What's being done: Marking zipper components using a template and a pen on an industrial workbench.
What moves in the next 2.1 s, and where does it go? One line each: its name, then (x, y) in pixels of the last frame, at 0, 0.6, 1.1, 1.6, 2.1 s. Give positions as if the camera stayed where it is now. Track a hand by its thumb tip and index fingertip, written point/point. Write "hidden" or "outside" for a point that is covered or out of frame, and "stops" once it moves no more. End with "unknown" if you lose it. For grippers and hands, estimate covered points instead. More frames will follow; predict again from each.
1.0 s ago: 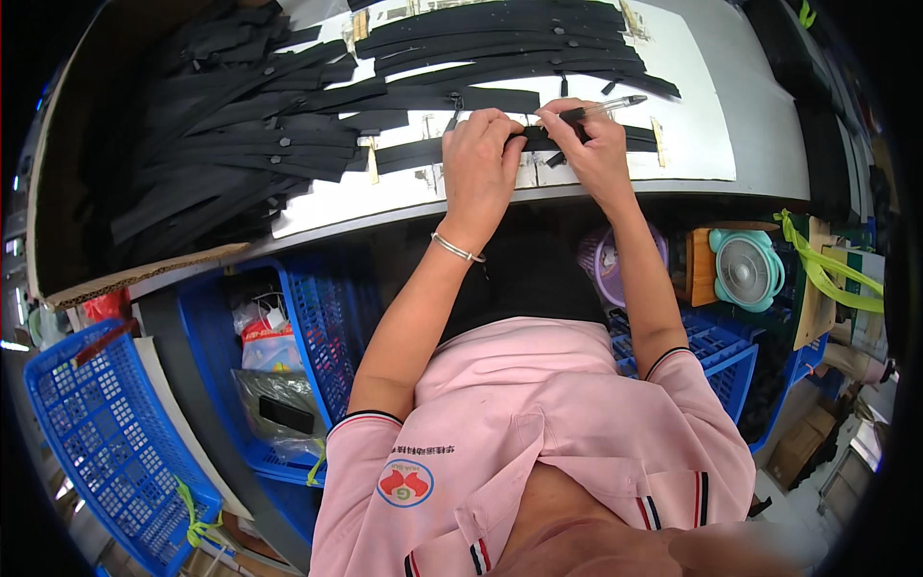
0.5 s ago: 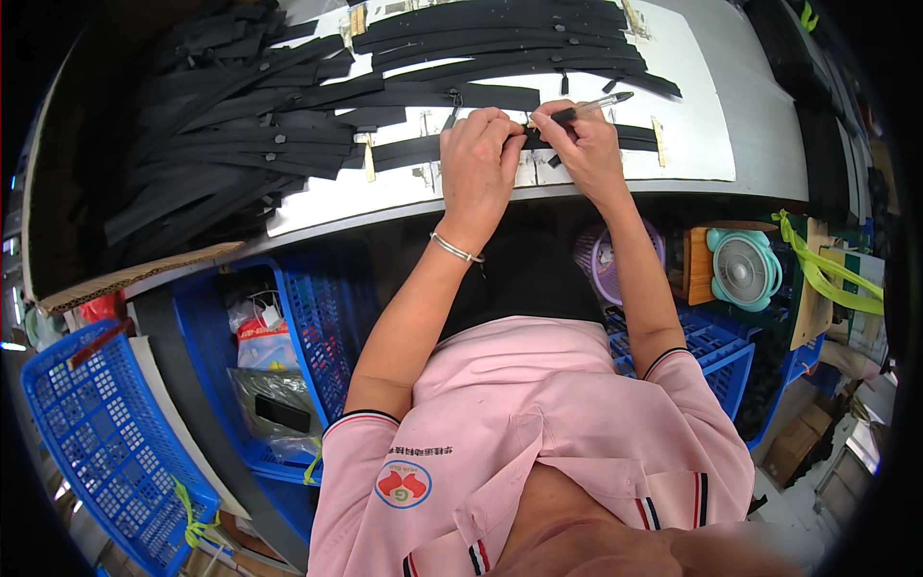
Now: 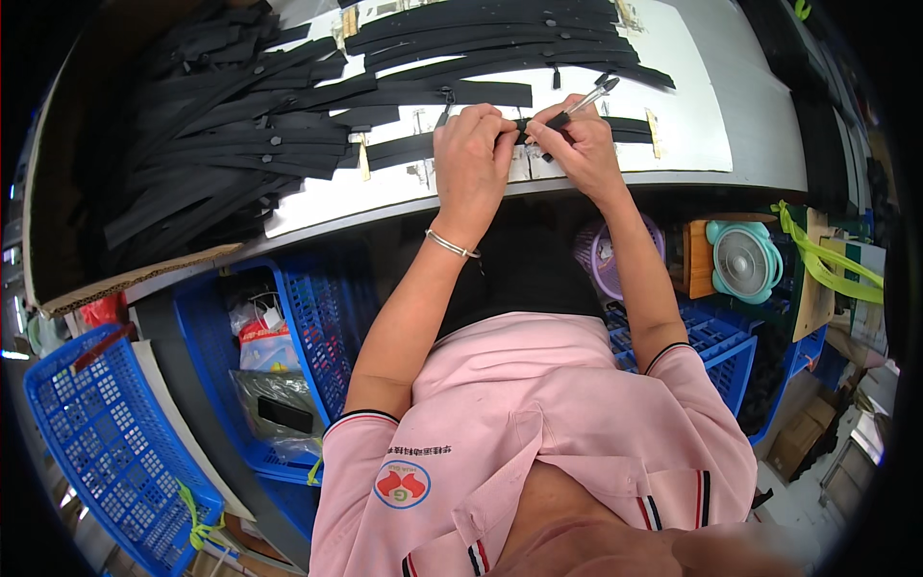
clear pen with black grip: (574, 108) (671, 107) (653, 104) (650, 108) (637, 110)
left hand: (511, 137)/(509, 131) (510, 136)/(505, 132) (587, 137)/(588, 127) unknown
right hand: (535, 128)/(535, 133) (623, 106)/(614, 108) (616, 106)/(611, 111) (614, 108)/(611, 115) (610, 122)/(607, 126)

